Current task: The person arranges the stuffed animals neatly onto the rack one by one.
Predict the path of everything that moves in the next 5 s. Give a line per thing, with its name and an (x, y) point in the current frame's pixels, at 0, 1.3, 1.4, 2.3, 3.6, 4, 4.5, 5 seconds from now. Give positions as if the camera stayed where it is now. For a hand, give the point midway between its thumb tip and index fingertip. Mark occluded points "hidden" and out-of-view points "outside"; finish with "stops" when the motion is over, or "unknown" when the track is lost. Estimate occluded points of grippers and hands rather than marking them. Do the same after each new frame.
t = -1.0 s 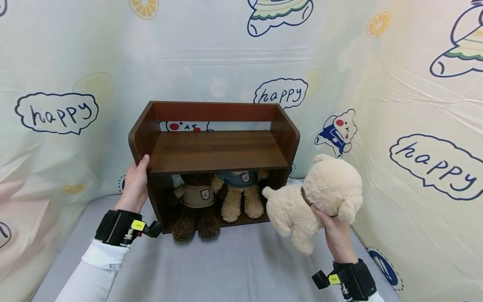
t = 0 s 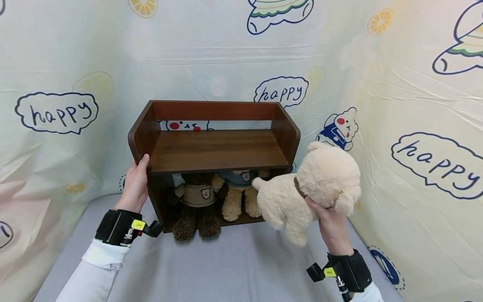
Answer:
cream plush puppy: (311, 189) (296, 167) (293, 165) (284, 147) (260, 109) (249, 100) (231, 96) (214, 100)
right hand: (306, 188) (291, 168) (289, 166) (282, 144) (258, 111) (244, 103) (226, 93) (209, 95)

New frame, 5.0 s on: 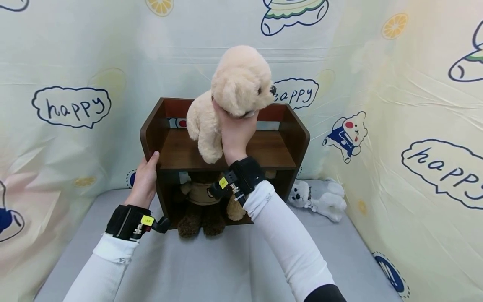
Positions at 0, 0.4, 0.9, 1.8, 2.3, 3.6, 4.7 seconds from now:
cream plush puppy: (228, 100) (221, 109) (220, 116) (209, 117) (206, 118) (195, 112) (196, 112)
right hand: (223, 95) (213, 101) (207, 107) (204, 121) (207, 128) (202, 141) (198, 185)

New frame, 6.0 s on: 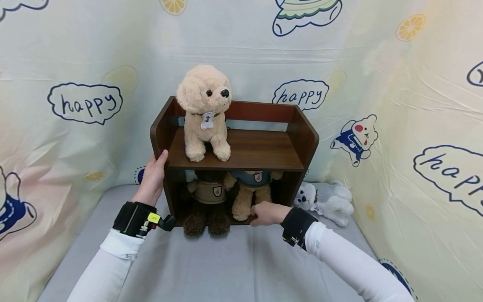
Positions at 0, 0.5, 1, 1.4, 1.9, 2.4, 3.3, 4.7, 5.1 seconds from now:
right hand: (244, 222) (257, 230) (271, 230) (281, 226) (290, 218) (294, 209) (304, 194) (310, 199) (310, 200)

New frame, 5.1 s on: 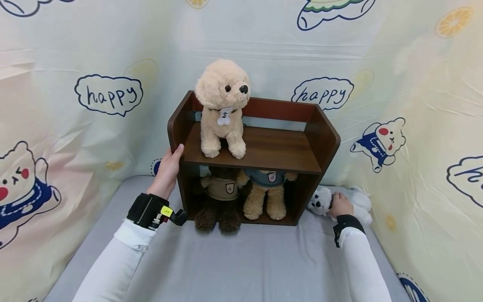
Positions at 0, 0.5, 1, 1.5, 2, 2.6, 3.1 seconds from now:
grey and white plush husky: (340, 204) (339, 210) (340, 214) (340, 217) (341, 221) (342, 226) (340, 230)
right hand: (325, 204) (327, 204) (325, 205) (324, 214) (327, 219) (332, 226) (331, 231)

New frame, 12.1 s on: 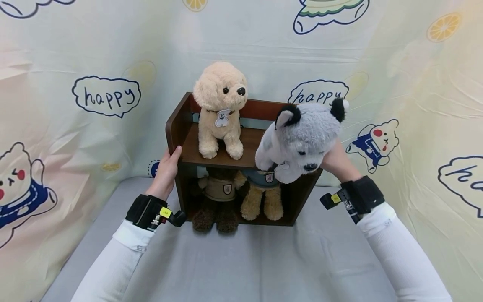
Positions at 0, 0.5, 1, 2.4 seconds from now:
grey and white plush husky: (297, 143) (290, 132) (287, 127) (284, 122)
right hand: (301, 140) (290, 131) (286, 124) (281, 127)

